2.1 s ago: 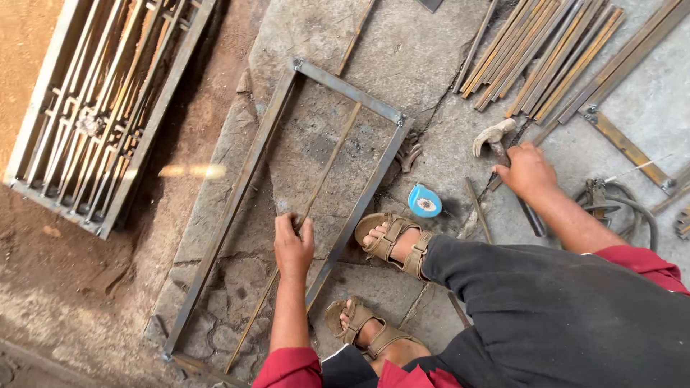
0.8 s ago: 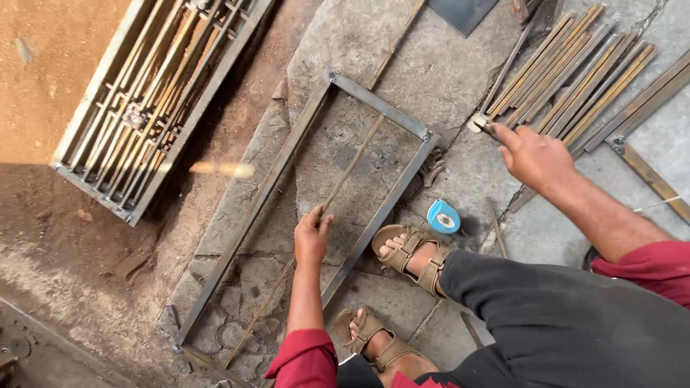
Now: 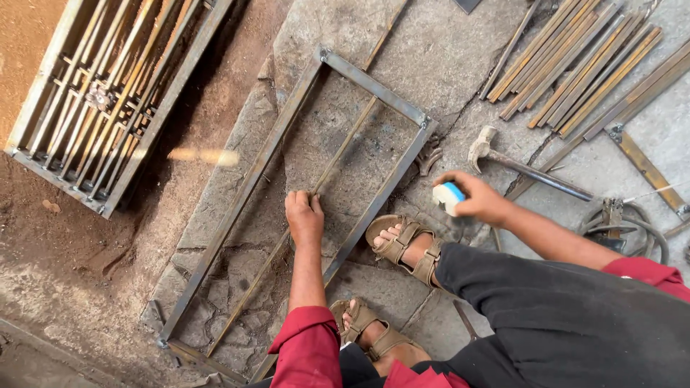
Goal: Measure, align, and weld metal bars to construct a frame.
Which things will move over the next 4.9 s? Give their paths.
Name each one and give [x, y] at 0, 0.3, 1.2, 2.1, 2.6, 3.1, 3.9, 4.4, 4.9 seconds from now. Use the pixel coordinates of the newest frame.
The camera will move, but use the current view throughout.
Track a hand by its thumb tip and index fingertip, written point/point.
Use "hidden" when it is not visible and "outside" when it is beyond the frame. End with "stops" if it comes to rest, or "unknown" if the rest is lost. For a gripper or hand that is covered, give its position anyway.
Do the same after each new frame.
blue and white tape measure: [448, 197] [431, 168] [439, 185] [433, 199] [424, 178] [463, 201] [468, 182] [445, 166] [443, 164]
right hand: [448, 217]/[433, 183] [421, 182]/[421, 160] [442, 191]/[441, 173] [428, 206]/[438, 163] [422, 190]/[426, 170] [468, 211]/[472, 196] [474, 192]/[468, 175] [448, 174]/[445, 157] [447, 174]/[443, 157]

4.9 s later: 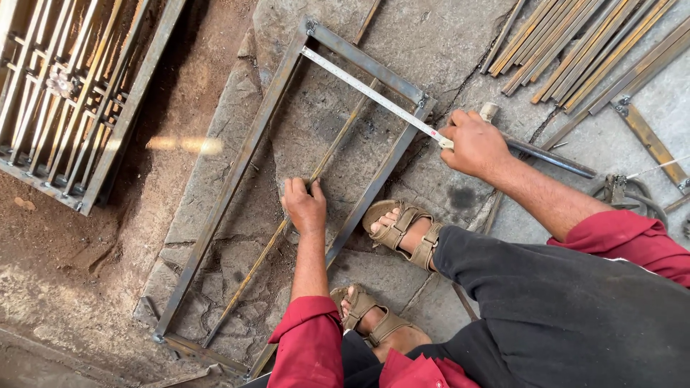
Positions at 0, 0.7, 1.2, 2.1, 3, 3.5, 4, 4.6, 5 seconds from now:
claw hammer: [529, 150] [529, 150] [549, 141] [591, 139] stops
blue and white tape measure: [450, 142] [450, 143] [481, 154] [447, 139] [446, 141] [452, 145] [500, 171] [492, 164] [492, 166]
right hand: [448, 152]/[444, 134] [449, 150]/[442, 135] [476, 162]/[469, 145] [446, 147]/[441, 133] [445, 149]/[440, 133] [450, 153]/[445, 139] [500, 179]/[494, 160] [488, 174]/[486, 155] [488, 174]/[486, 156]

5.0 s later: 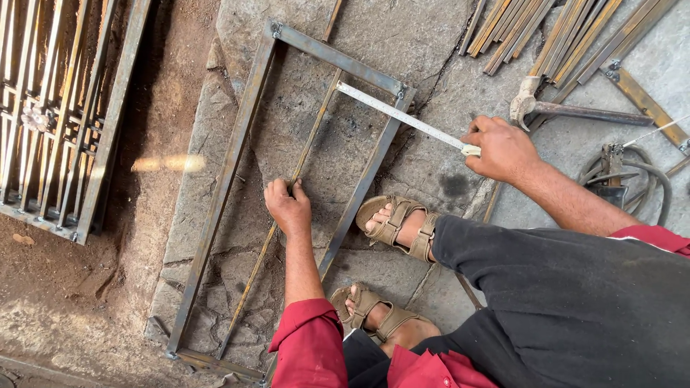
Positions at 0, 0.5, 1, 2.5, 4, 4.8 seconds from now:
thin rusty steel bar: [279, 213] [278, 214] [278, 216] [279, 220] stops
blue and white tape measure: [473, 150] [468, 150] [416, 120] [454, 151] hidden hidden
welding electrode holder: [610, 181] [610, 181] [610, 181] [610, 181] [465, 136] [406, 137]
right hand: [470, 158]/[466, 141] [465, 159]/[459, 143] [416, 131]/[410, 114] [454, 162]/[442, 144] [486, 165]/[503, 101] [436, 147]/[435, 88]

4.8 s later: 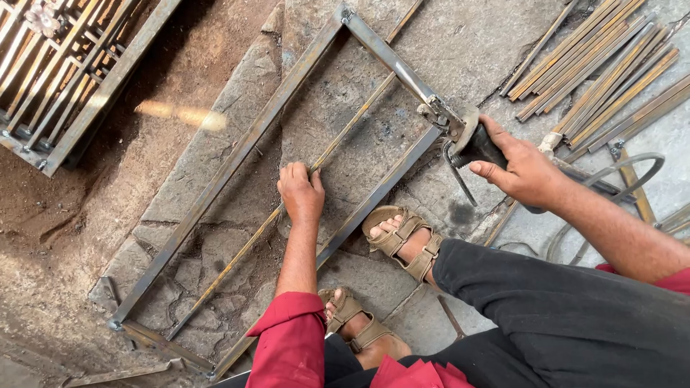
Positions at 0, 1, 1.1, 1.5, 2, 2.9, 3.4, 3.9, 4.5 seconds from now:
thin rusty steel bar: [282, 206] [283, 206] [284, 205] [284, 206] [285, 207] [322, 157] [287, 173] [282, 179] [303, 176]
welding electrode holder: [480, 145] [471, 149] [472, 149] [470, 149] [470, 148] hidden hidden [506, 61] [541, 74]
left hand: [316, 172]/[307, 174] [316, 171]/[307, 175] [317, 172]/[307, 175] [317, 172]/[306, 173] [318, 172]/[307, 175] [321, 153]/[317, 155] [317, 148]/[303, 151] [291, 176]/[292, 176] [304, 181]/[296, 174]
right hand: [473, 167]/[483, 113] [464, 169]/[470, 117] stops

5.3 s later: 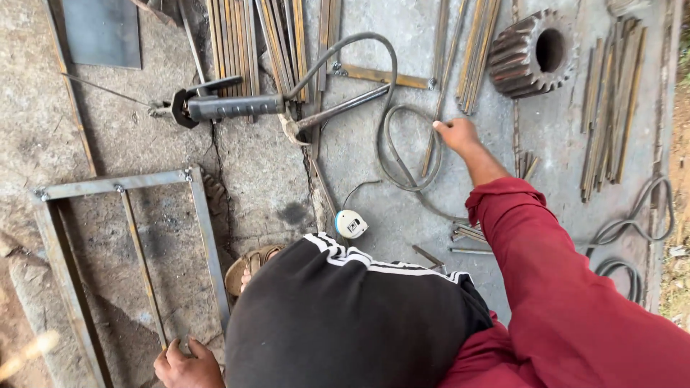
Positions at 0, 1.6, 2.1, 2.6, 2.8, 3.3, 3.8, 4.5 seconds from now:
thin rusty steel bar: [157, 323] [151, 383] stops
thin rusty steel bar: [448, 71] outside [146, 377] [130, 385] outside [182, 360] [180, 361] [178, 372]
left hand: [192, 342]/[179, 346] [184, 357]/[167, 354] [192, 327]/[159, 343] [204, 327]/[195, 327] [224, 332]/[219, 333] stops
right hand: [434, 124]/[446, 130] [259, 210]/[262, 198] [193, 216]/[181, 219] unknown

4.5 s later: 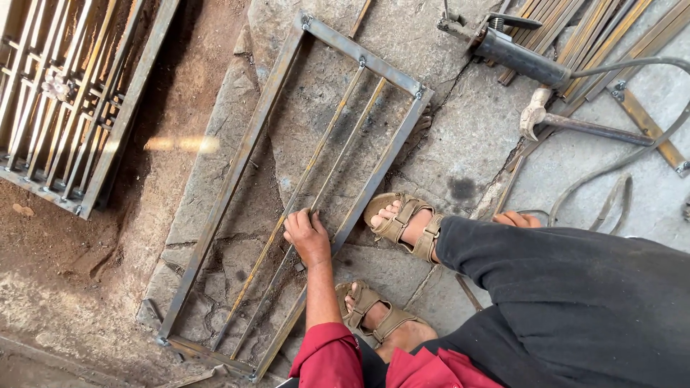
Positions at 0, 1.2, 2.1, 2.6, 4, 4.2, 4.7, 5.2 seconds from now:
blue and white tape measure: hidden [461, 164] [517, 190] [470, 147] stops
right hand: [494, 236]/[493, 220] [460, 143]/[444, 154] [509, 198]/[507, 176] [465, 156]/[461, 139] stops

